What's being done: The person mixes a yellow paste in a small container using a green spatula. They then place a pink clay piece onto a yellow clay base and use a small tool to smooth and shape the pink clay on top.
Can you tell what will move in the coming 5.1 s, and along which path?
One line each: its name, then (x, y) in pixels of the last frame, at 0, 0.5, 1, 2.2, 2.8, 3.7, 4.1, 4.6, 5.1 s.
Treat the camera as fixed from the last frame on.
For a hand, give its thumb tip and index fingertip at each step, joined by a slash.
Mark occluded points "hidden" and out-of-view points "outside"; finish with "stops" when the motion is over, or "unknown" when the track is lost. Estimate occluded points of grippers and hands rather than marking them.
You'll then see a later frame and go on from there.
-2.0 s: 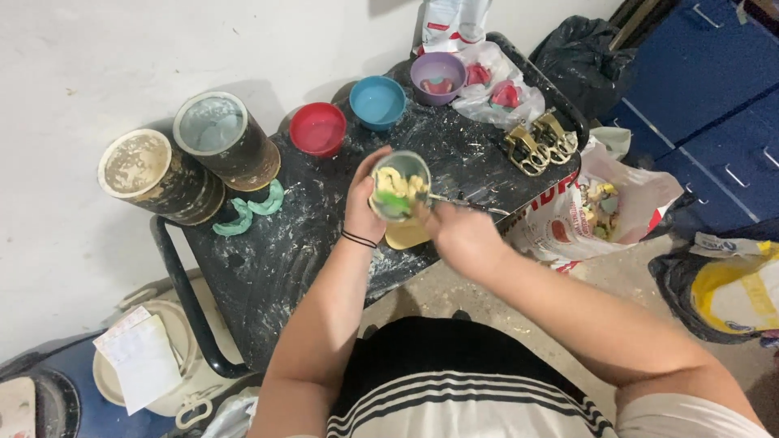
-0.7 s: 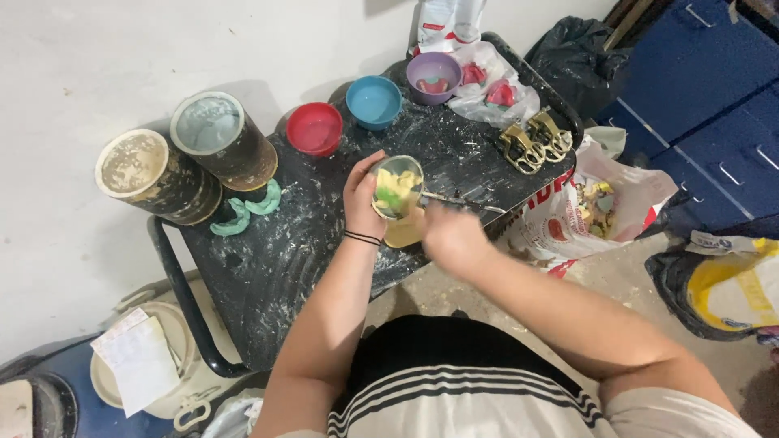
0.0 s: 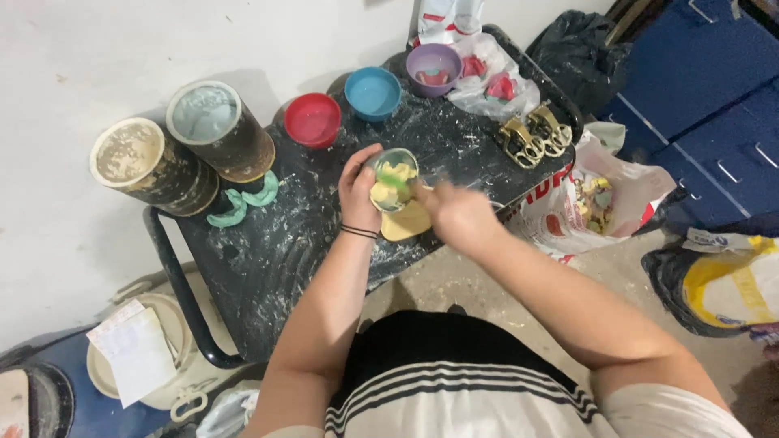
small gray mixing bowl: (393, 180) (396, 174) (376, 171) (390, 190) (379, 192) (354, 185) (344, 198) (331, 207) (307, 207)
green spatula: (403, 186) (432, 156) (397, 214) (403, 195) (433, 212) (412, 207) (423, 203) (411, 211) (332, 169)
left hand: (375, 169)/(378, 150) (391, 167)/(386, 144) (357, 168)/(360, 149) (369, 172)/(377, 167) (359, 175)/(362, 169) (339, 179)/(335, 163) (317, 183)/(325, 178) (300, 194)/(319, 187) (297, 227)/(284, 215)
right hand: (429, 198)/(409, 181) (449, 164)/(444, 142) (412, 229)/(400, 220) (431, 203)/(415, 187) (454, 222)/(447, 220) (428, 217)/(421, 224) (437, 213)/(431, 202) (436, 217)/(422, 205) (337, 191)/(346, 189)

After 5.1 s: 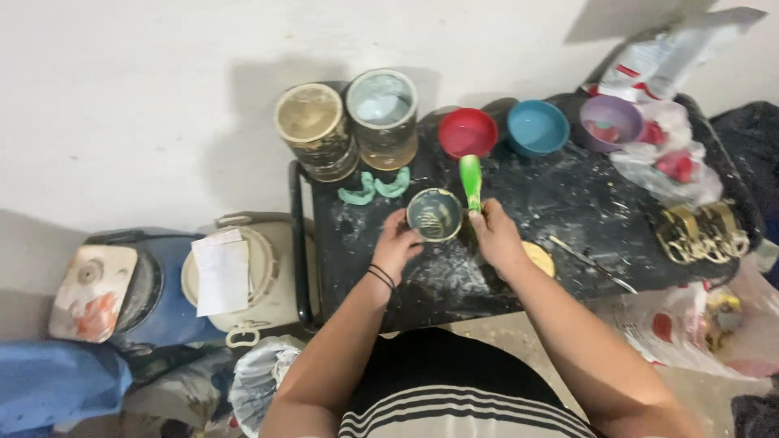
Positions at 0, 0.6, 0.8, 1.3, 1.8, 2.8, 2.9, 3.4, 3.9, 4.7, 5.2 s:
green spatula: (472, 189) (425, 204) (430, 203) (438, 205) stops
pink denture model: (604, 130) (604, 130) (604, 130) (603, 133) (602, 137) (657, 86) (656, 95) (772, 180) outside (648, 350) (528, 268)
left hand: (417, 230)/(405, 213) (418, 227)/(405, 219) (417, 227)/(404, 219) (416, 251)/(397, 245) (427, 307)/(422, 299) (445, 316)/(444, 309) (439, 320)/(436, 313) (417, 315)/(416, 309) (406, 336)/(406, 326) (501, 295)/(492, 271) (492, 294)/(486, 270)
right hand: (472, 213)/(478, 213) (444, 241)/(441, 233) (446, 240)/(446, 237) (603, 123)/(598, 122) (609, 136)/(601, 120) (660, 102)/(668, 74) (655, 104)/(658, 85) outside outside (653, 344)/(666, 345) (535, 261)/(535, 250)

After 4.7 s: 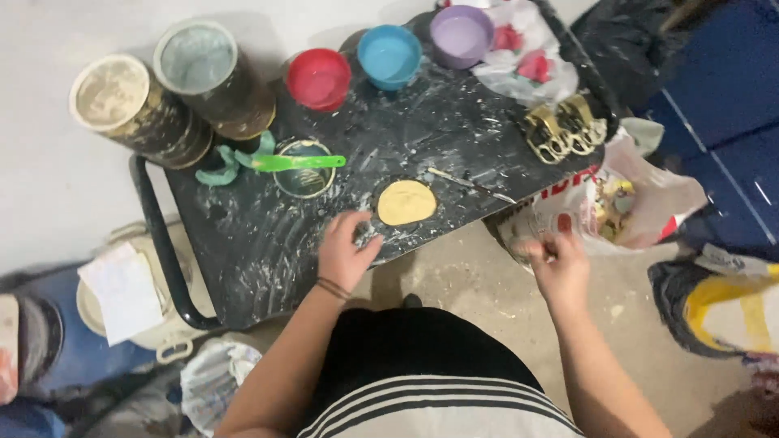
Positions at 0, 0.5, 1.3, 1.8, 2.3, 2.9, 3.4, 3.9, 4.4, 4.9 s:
pink denture model: (531, 251) (407, 201) (403, 192) (406, 195) stops
left hand: (381, 238)/(369, 216) (372, 240)/(360, 217) (395, 231)/(391, 199) (393, 230)/(392, 201) (386, 230)/(392, 202) (385, 232)/(389, 200) (380, 230)/(392, 202) stops
right hand: (530, 245)/(541, 242) (411, 195)/(411, 185) (425, 196)/(420, 186) (423, 199)/(420, 187) (421, 200)/(419, 187) stops

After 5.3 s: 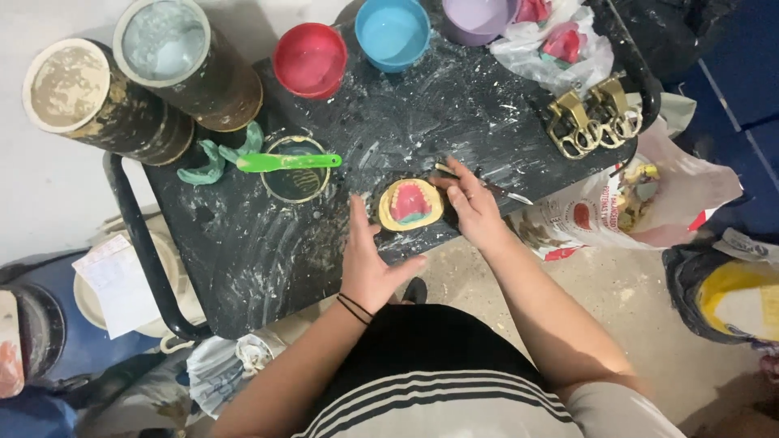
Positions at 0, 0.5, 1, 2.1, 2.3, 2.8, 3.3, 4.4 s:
thin metal sculpting tool: (486, 186) (486, 186) (486, 186) (486, 186) (486, 186) (486, 186) (471, 187) (459, 209)
left hand: (424, 261)/(354, 198) (430, 257)/(394, 177) (371, 224)/(359, 169) (371, 240)/(393, 218) (372, 239)/(392, 217) (378, 240)/(391, 213) (385, 245)/(406, 224) (379, 243)/(408, 225)
right hand: (454, 189)/(449, 160) (454, 179)/(450, 154) (454, 194)/(448, 170) (412, 213)/(415, 195) (412, 212)/(415, 196) (486, 185)/(488, 168) (476, 193)/(476, 177) (464, 208)/(453, 205)

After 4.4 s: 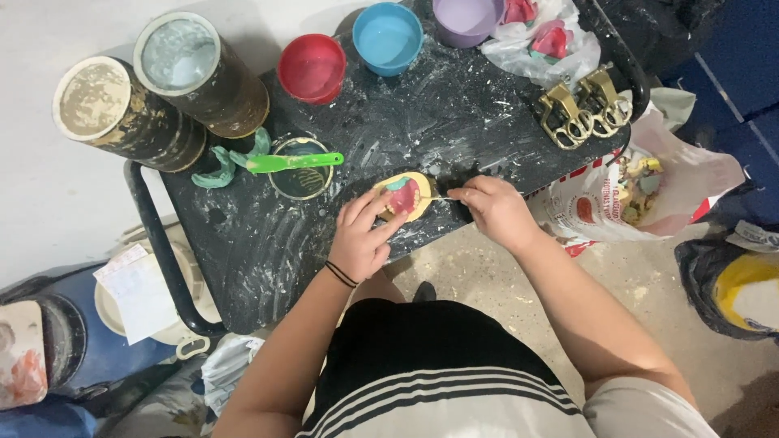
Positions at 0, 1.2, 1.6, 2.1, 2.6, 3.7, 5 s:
yellow paste-filled oval base: (404, 197) (369, 205) (398, 198) (406, 201) (418, 202) (380, 204) (380, 204)
thin metal sculpting tool: (458, 198) (337, 187) (451, 190) (460, 205) (462, 232) (434, 138) (424, 203)
left hand: (381, 233)/(408, 214) (332, 185)/(301, 123) (385, 239)/(386, 182) (404, 227)/(392, 166) (426, 232)/(400, 173) (369, 208)/(336, 144) (388, 224)/(381, 207)
right hand: (463, 197)/(452, 195) (365, 187)/(368, 185) (464, 194)/(464, 184) (466, 210)/(460, 201) (463, 236)/(458, 226) (450, 139)/(452, 138) (413, 202)/(413, 188)

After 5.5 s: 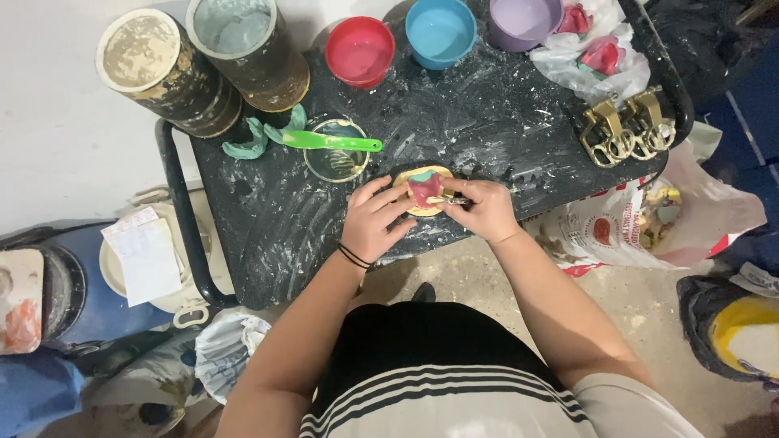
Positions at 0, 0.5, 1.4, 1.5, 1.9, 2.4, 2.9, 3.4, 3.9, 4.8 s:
yellow paste-filled oval base: (424, 191) (424, 191) (424, 191) (424, 191) (424, 191) (424, 191) (437, 191) stops
thin metal sculpting tool: (459, 201) (457, 199) (461, 194) (461, 195) (460, 195) (459, 196) (488, 176) (476, 175) (482, 194) (464, 222)
left hand: (417, 217)/(416, 202) (413, 217)/(417, 201) (418, 222)/(416, 199) (417, 220)/(418, 199) (416, 218)/(419, 198) (417, 220)/(419, 198) (428, 229)/(417, 186) (422, 222)/(419, 176) (430, 220)/(421, 166) (409, 229)/(377, 174)
right hand: (441, 206)/(443, 184) (440, 206)/(441, 181) (441, 198)/(444, 181) (440, 200)/(443, 182) (442, 200)/(442, 182) (442, 199)/(442, 181) (494, 183)/(493, 176) (484, 180)/(475, 172) (489, 197)/(482, 197) (466, 232)/(458, 222)

